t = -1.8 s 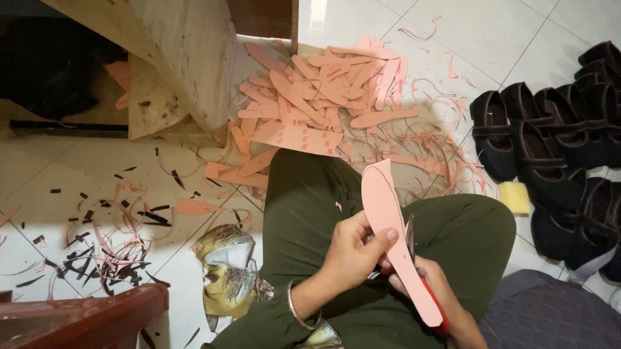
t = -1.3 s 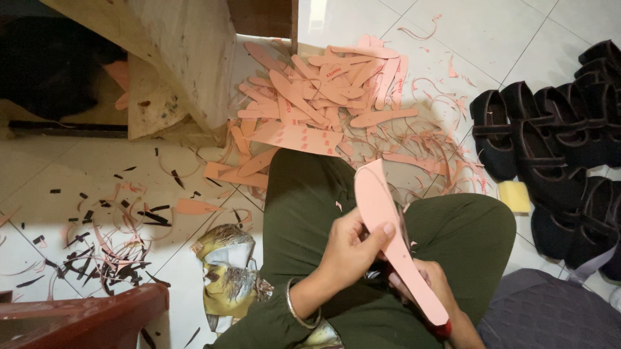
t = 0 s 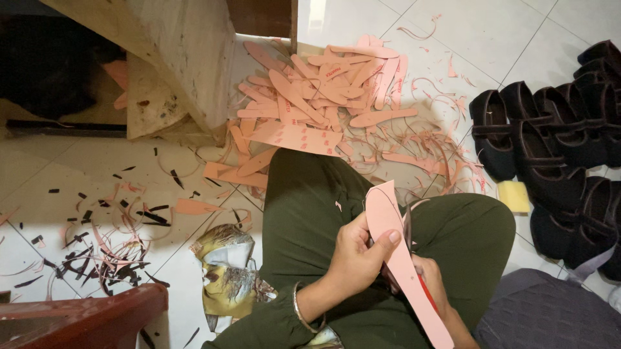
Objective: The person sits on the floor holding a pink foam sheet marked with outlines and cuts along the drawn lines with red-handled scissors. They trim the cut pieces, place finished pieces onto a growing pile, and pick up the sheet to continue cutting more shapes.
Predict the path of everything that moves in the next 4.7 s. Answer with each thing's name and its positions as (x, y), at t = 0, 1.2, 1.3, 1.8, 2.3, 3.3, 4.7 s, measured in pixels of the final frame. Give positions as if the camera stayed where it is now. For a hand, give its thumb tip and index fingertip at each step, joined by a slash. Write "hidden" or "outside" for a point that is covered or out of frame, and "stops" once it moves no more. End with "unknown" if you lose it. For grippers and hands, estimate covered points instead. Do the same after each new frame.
red-handled scissors: (414, 266) (415, 264) (416, 265) (413, 265) (417, 261) (421, 253) (431, 212)
pink foam insole piece: (403, 264) (402, 275) (402, 275) (399, 274) (401, 278) (400, 283) (397, 263)
left hand: (395, 233)/(395, 228) (401, 229)/(400, 228) (400, 231)/(400, 228) (397, 222)/(398, 222) (405, 230)/(407, 224) (411, 238)/(409, 234) (393, 210)/(396, 209)
right hand: (394, 268)/(389, 271) (394, 268)/(391, 261) (395, 267)/(392, 265) (392, 265)/(392, 268) (398, 265)/(396, 265) (404, 258)/(403, 255) (418, 222)/(415, 227)

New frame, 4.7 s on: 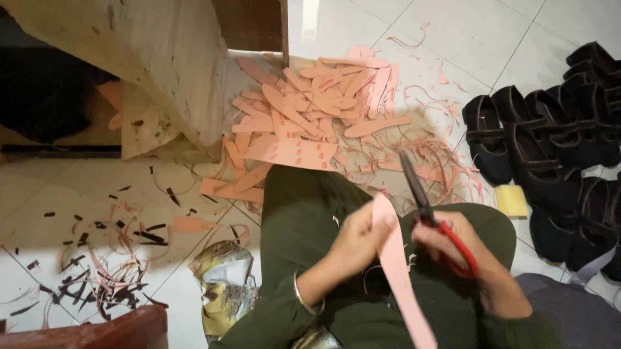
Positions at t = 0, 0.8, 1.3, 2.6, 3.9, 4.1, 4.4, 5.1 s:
red-handled scissors: (430, 219) (407, 136) (422, 130) (399, 159) (398, 161) stops
pink foam insole piece: (398, 273) (359, 122) (377, 129) (342, 142) (329, 141) (327, 138) (325, 133) (323, 130)
left hand: (391, 219)/(395, 218) (339, 75)/(342, 77) (387, 127)/(390, 123) (380, 127)/(381, 121) (379, 130)/(384, 132) (377, 130)/(384, 132) (377, 128)/(382, 132) (377, 132)/(378, 133)
right hand: (417, 230)/(415, 235) (382, 141)/(393, 158) (407, 126)/(397, 134) (386, 169)/(379, 165) (388, 168)/(390, 179) (390, 170)/(393, 181) (393, 173)/(393, 183) (392, 173)/(389, 173)

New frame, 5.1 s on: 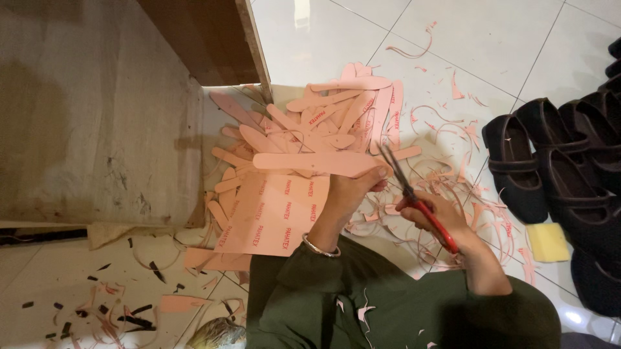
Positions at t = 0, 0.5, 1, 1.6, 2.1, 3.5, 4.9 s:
red-handled scissors: (411, 199) (432, 181) (529, 169) (437, 176) (438, 175) (461, 177) (500, 169)
pink foam insole piece: (321, 163) (351, 166) (438, 178) (370, 140) (353, 152) (330, 134) (330, 134)
pink foam sheet with outlines: (277, 213) (277, 213) (277, 213) (277, 213) (277, 213) (267, 203) (428, 195)
left hand: (382, 169)/(384, 168) (404, 187)/(401, 175) (382, 187)/(392, 180) (386, 174)/(379, 172) (382, 173)/(378, 159) (333, 189)/(323, 165) (363, 184)/(352, 150)
right hand: (403, 212)/(400, 208) (412, 189)/(408, 191) (500, 162)/(490, 160) (403, 186)/(405, 182) (407, 187)/(408, 178) (430, 166)/(425, 165) (450, 173)/(446, 150)

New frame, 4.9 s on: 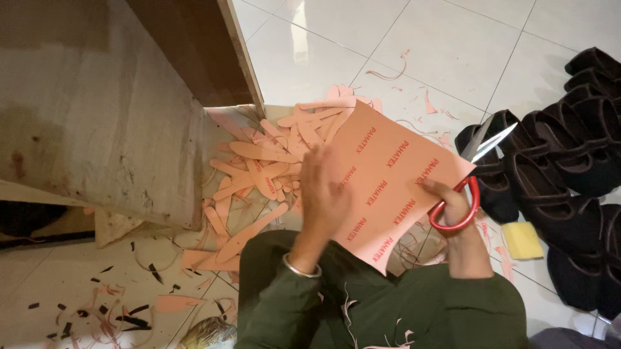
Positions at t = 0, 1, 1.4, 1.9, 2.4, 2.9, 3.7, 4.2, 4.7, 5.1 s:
red-handled scissors: (468, 171) (444, 173) (458, 174) (469, 171) (503, 178) (448, 178) (381, 208) stops
pink foam sheet with outlines: (390, 184) (345, 143) (363, 152) (380, 169) (384, 163) (363, 134) (333, 110) (344, 113) stops
left hand: (346, 188)/(334, 157) (313, 186)/(317, 184) (340, 188)/(344, 181) (328, 174)/(309, 147) (334, 179)/(329, 174) (357, 186)/(352, 159) (343, 173)/(336, 158) (352, 177)/(344, 173) (353, 175)/(345, 171) (352, 171)/(343, 171)
right hand: (424, 176)/(421, 157) (431, 171)/(419, 165) (418, 185)/(427, 163) (434, 182)/(435, 172) (454, 167)/(474, 158) (410, 182)/(407, 177) (369, 223)/(375, 215) (370, 224)/(375, 220) (370, 219)/(374, 226) (371, 219)/(376, 230)

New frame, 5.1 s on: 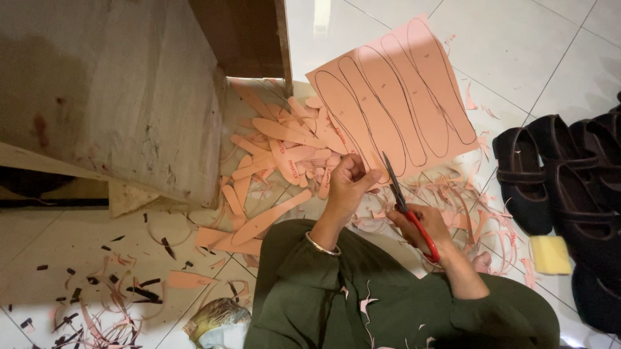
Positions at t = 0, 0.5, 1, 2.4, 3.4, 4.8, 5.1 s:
pink foam sheet with outlines: (392, 102) (389, 110) (391, 106) (396, 98) (396, 123) (398, 117) (404, 117)
left hand: (381, 164)/(372, 162) (381, 157)/(374, 161) (383, 156)/(370, 165) (385, 159)/(378, 161) (383, 165)/(382, 162) (377, 159)/(380, 165) (385, 163)/(386, 159)
right hand: (391, 214)/(395, 226) (396, 224)/(391, 218) (395, 223)/(390, 214) (399, 222)/(403, 229) (397, 221)/(400, 230) (400, 221)/(394, 223) (403, 224)/(396, 220)

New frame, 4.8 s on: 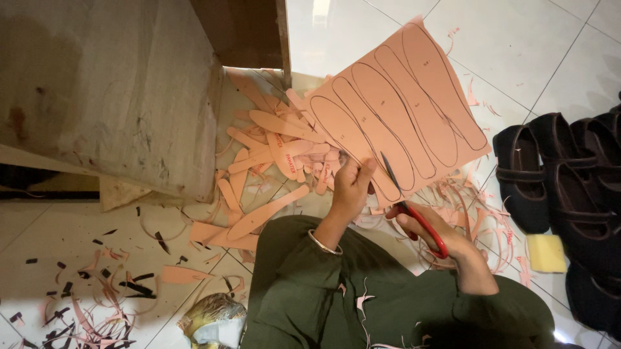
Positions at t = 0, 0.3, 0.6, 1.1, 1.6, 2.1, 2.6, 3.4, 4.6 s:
pink foam sheet with outlines: (399, 112) (405, 113) (413, 109) (403, 109) (401, 115) (397, 117) (403, 117) (412, 127) (412, 132)
left hand: (376, 155)/(379, 161) (384, 159)/(385, 155) (388, 162)/(387, 161) (381, 160)/(380, 165) (380, 164)/(377, 170) (379, 162)/(380, 166) (386, 165)/(388, 172) (385, 165)/(385, 175) (378, 160)/(380, 164)
right hand: (398, 217)/(391, 219) (400, 221)/(393, 217) (404, 221)/(396, 213) (400, 222)/(394, 218) (396, 225)/(409, 232) (393, 219)/(406, 232) (395, 219)/(399, 226) (399, 221)/(400, 227) (386, 221)/(387, 228)

